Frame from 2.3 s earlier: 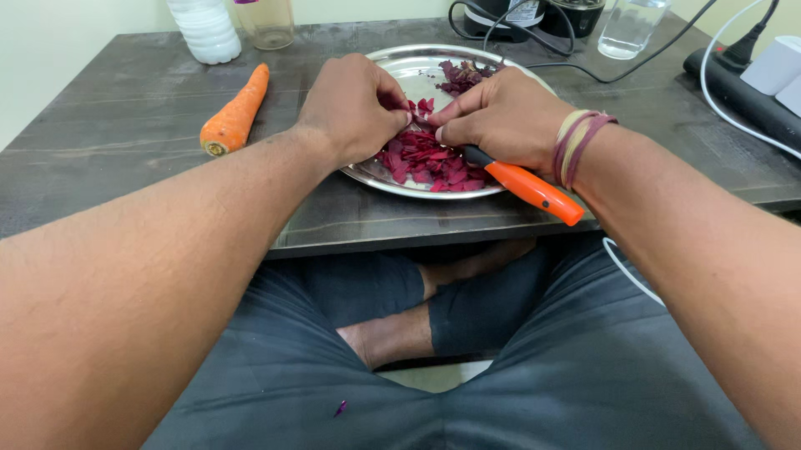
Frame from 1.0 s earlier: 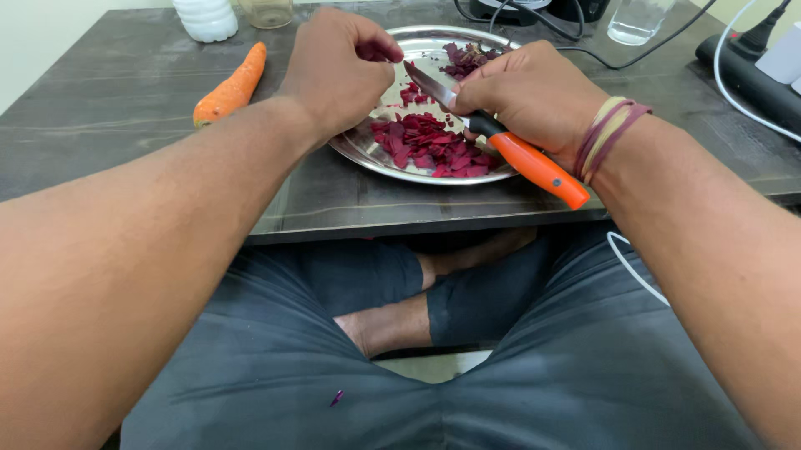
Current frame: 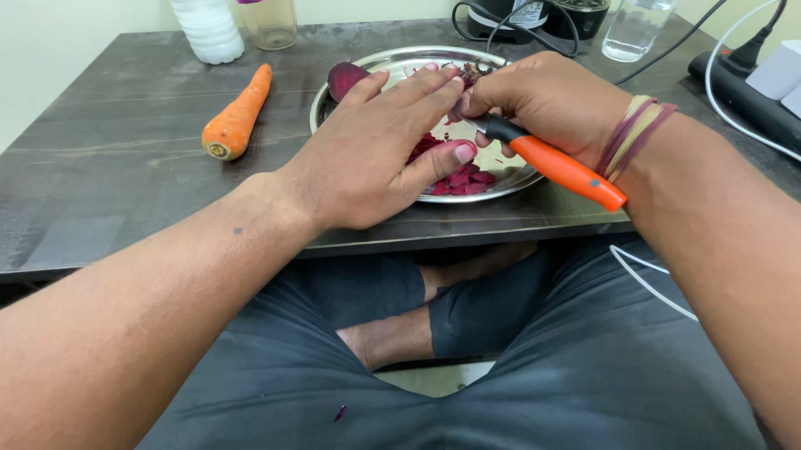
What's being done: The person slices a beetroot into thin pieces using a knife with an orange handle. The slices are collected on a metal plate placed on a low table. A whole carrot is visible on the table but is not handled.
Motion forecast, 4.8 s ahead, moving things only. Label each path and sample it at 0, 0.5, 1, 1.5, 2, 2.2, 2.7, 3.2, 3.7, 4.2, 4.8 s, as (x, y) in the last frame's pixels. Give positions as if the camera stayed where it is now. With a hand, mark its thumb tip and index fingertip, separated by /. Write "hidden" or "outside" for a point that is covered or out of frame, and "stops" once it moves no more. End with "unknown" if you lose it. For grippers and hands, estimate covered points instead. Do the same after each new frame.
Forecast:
knife with orange handle: (519, 140) (535, 127) (541, 142) (501, 122) (509, 124) (513, 123) (512, 111) (483, 122) (463, 134) (477, 116) (501, 128)
small bunch of beetroot slices: (423, 116) (423, 116) (423, 116) (423, 116) (423, 116) (423, 116) (423, 116) (423, 116) (418, 140) hidden hidden
left hand: (462, 157)/(455, 85) (442, 149)/(439, 72) (424, 129)/(411, 68) (471, 152)/(448, 84) (474, 151)/(451, 95) (454, 131)/(434, 91) (367, 80)/(366, 108) (359, 86)/(372, 94) (356, 86)/(369, 99) (354, 87)/(369, 97) (354, 85)/(367, 92)
right hand: (466, 106)/(459, 120) (477, 98)/(474, 117) (501, 126)/(494, 126) (483, 137)/(479, 108) (484, 132)/(482, 110) (490, 121)/(481, 109) (519, 111)/(517, 100) (491, 115)/(483, 111) (479, 137)/(464, 132) (488, 117)/(478, 110) (521, 127)/(511, 124)

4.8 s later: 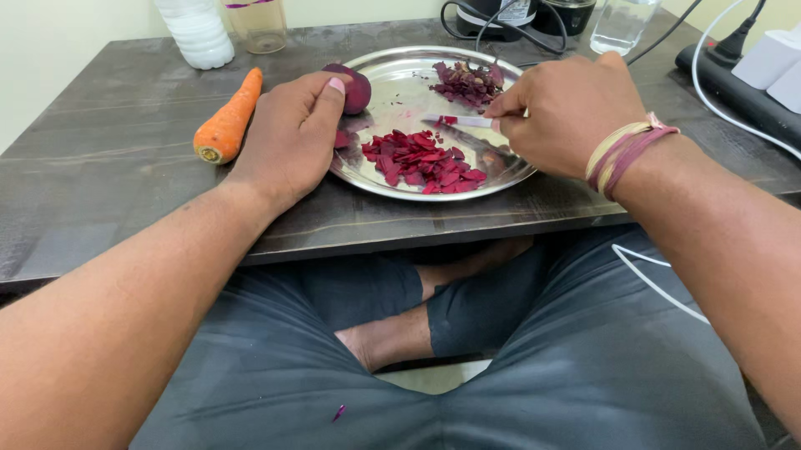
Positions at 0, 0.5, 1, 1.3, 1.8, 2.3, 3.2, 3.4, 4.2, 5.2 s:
knife with orange handle: (488, 122) (478, 131) (522, 151) (523, 148) (532, 147) (518, 128) (486, 127) (483, 127) (478, 127) (479, 139)
small beetroot wedge: (340, 139) (340, 139) (340, 139) (340, 139) (340, 144) (340, 147) (386, 98) (393, 104) (405, 120) (402, 111)
left hand: (339, 82)/(353, 89) (347, 89)/(353, 95) (438, 182)/(436, 108) (458, 201)/(452, 116) (426, 177)/(425, 112) (349, 127)/(354, 99) (380, 91)/(393, 88) (388, 103)/(396, 90) (407, 119)/(400, 110) (400, 115)/(401, 101)
right hand: (508, 121)/(498, 118) (484, 130)/(481, 122) (480, 131)/(477, 139) (479, 130)/(474, 142) (487, 128)/(480, 135) (483, 96)/(473, 108) (452, 95)/(447, 106) (458, 104)/(449, 105) (451, 105)/(442, 95) (443, 115)/(435, 118)

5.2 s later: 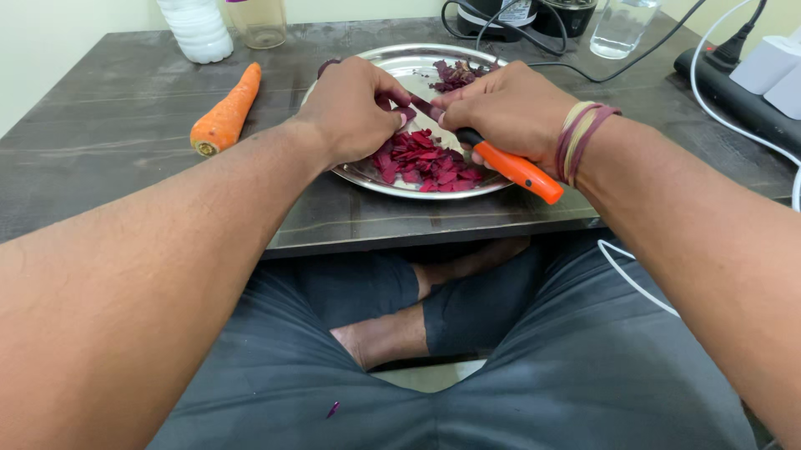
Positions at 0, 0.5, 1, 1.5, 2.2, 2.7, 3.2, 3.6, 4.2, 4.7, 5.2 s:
knife with orange handle: (479, 145) (482, 156) (490, 147) (483, 156) (487, 156) (491, 148) (485, 158) (488, 158) (490, 152) (483, 161) (491, 157)
right hand: (444, 121)/(436, 123) (446, 135)/(461, 152) (450, 127)/(446, 130) (448, 135)/(433, 122) (448, 140)/(439, 132) (454, 126)/(450, 130) (447, 132)/(435, 130) (450, 140)/(441, 134) (447, 129)/(443, 134) (445, 139)/(433, 131) (448, 141)/(443, 142)

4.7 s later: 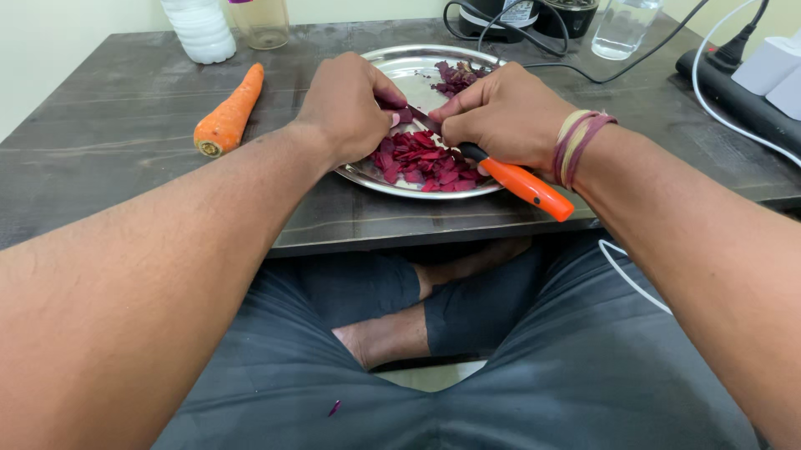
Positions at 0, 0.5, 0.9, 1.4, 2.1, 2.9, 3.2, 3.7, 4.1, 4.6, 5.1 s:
right hand: (447, 138)/(434, 130) (450, 140)/(444, 141) (454, 127)/(456, 134) (444, 132)/(435, 126) (446, 139)/(441, 132) (447, 133)/(437, 124) (446, 135)/(435, 129) (451, 138)/(445, 136) (446, 132)/(439, 128) (440, 135)/(429, 128) (450, 142)/(446, 138)

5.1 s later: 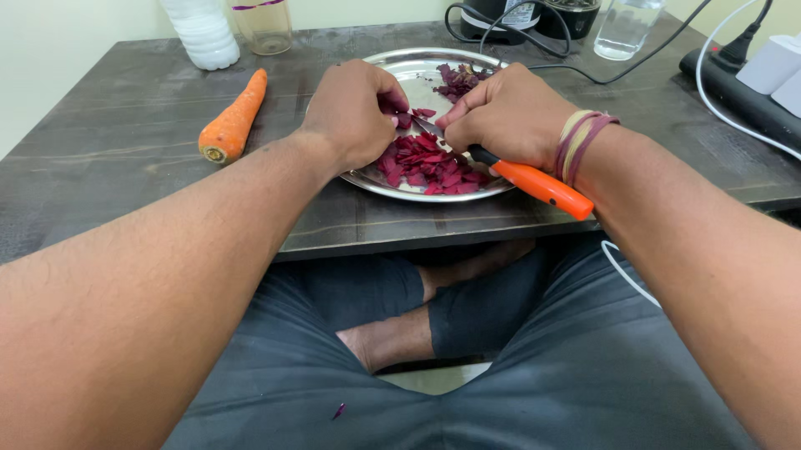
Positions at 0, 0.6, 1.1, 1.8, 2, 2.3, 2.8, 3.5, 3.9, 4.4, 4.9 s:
left hand: (390, 119)/(402, 108) (404, 121)/(402, 108) (406, 122)/(401, 110) (404, 122)/(401, 106) (406, 124)/(405, 110) (408, 124)/(407, 110) (405, 124)/(402, 111) (399, 116)/(401, 110) stops
right hand: (453, 145)/(449, 141) (444, 137)/(437, 136) (447, 146)/(436, 133) (454, 136)/(450, 131) (448, 138)/(440, 132) (445, 141)/(436, 135) (452, 145)/(447, 140) (447, 139)/(440, 126) (446, 143)/(435, 131) (451, 148)/(441, 139) (459, 144)/(459, 150)

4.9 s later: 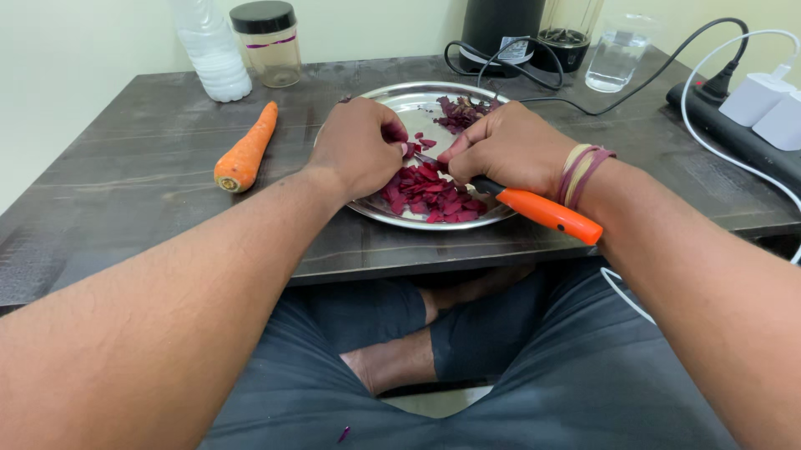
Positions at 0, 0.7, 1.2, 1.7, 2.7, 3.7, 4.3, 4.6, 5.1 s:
knife with orange handle: (501, 193) (488, 188) (491, 192) (490, 196) (491, 189) (485, 192) stops
right hand: (458, 175)/(458, 180) (450, 162)/(440, 154) (447, 167)/(439, 156) (446, 173)/(434, 162) (451, 169)/(445, 165) (442, 165)/(434, 157) (441, 165)/(430, 156) (444, 172)/(431, 160) (447, 169)/(438, 155)

